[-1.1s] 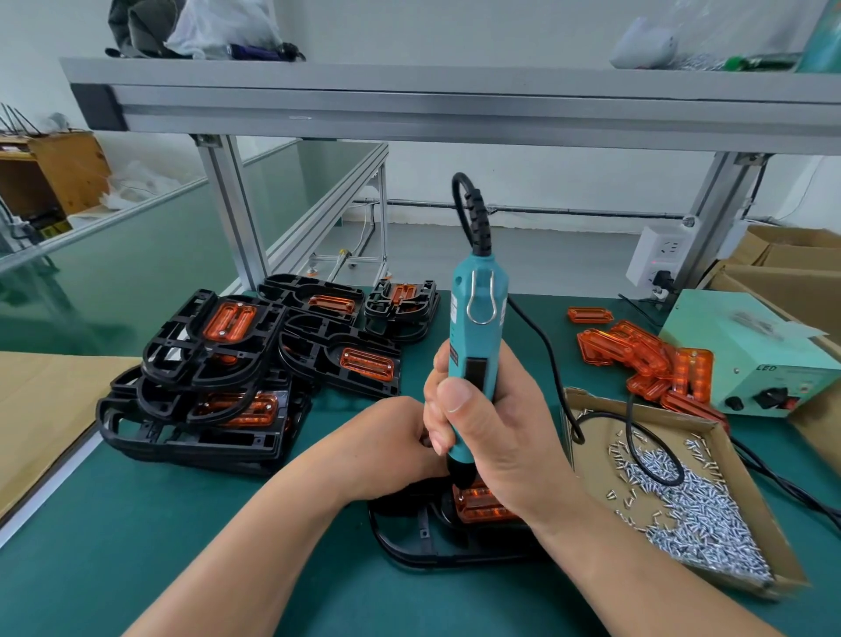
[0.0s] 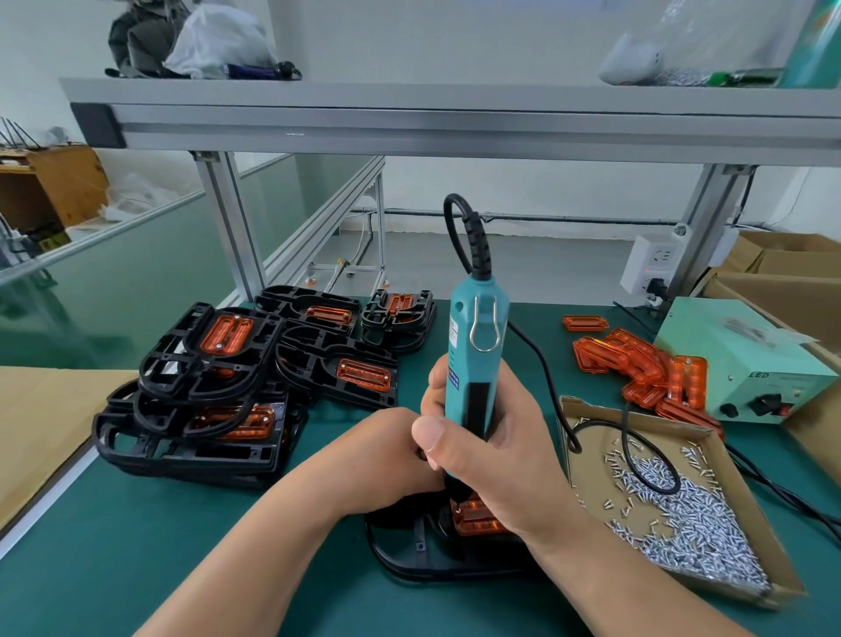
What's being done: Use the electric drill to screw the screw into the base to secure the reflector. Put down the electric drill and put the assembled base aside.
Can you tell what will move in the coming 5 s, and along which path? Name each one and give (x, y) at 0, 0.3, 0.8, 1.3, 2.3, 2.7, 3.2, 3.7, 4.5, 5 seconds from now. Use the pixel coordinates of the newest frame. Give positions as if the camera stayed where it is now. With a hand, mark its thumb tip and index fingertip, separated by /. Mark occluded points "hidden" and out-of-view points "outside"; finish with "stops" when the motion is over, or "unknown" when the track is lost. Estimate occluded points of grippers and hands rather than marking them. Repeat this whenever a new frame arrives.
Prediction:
teal electric drill: (472, 381) (476, 382) (548, 347) hidden (586, 404) (619, 414) (629, 454) (630, 467) (628, 488) (628, 488)
black plastic base with orange reflector: (451, 531) (449, 532) (455, 529) (445, 529) (429, 521) (429, 521) (430, 521) (430, 522) (431, 514) (348, 369)
left hand: (442, 464)/(428, 462) (441, 463)/(429, 460) (456, 471)/(459, 474) (451, 478)/(455, 472) (428, 478)/(445, 466) (429, 477)/(445, 465) (427, 476)/(444, 468) (428, 477)/(443, 468) (439, 470)/(445, 474) (336, 337)/(344, 318)
right hand: (414, 416)/(434, 388) (421, 420)/(435, 389) (468, 376)/(475, 346) (556, 332)/(531, 334) (537, 385)/(551, 365) (569, 389)/(580, 372) (576, 427)/(596, 392) (568, 437)/(595, 398) (578, 367)/(595, 347) (537, 386)/(540, 371)

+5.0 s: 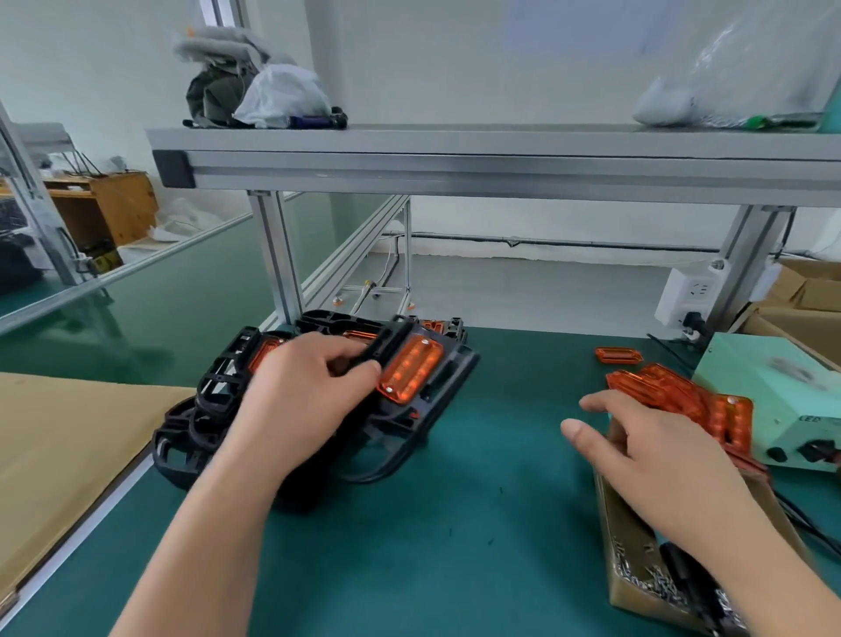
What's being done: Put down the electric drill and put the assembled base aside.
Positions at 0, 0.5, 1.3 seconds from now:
black plastic base with orange reflector: (388, 397) (258, 352) (263, 371)
left hand: (380, 366)/(387, 348) (229, 328)/(229, 345) (222, 343)/(242, 306)
right hand: (576, 422)/(576, 405) (546, 444)/(548, 428) (530, 452)/(527, 432)

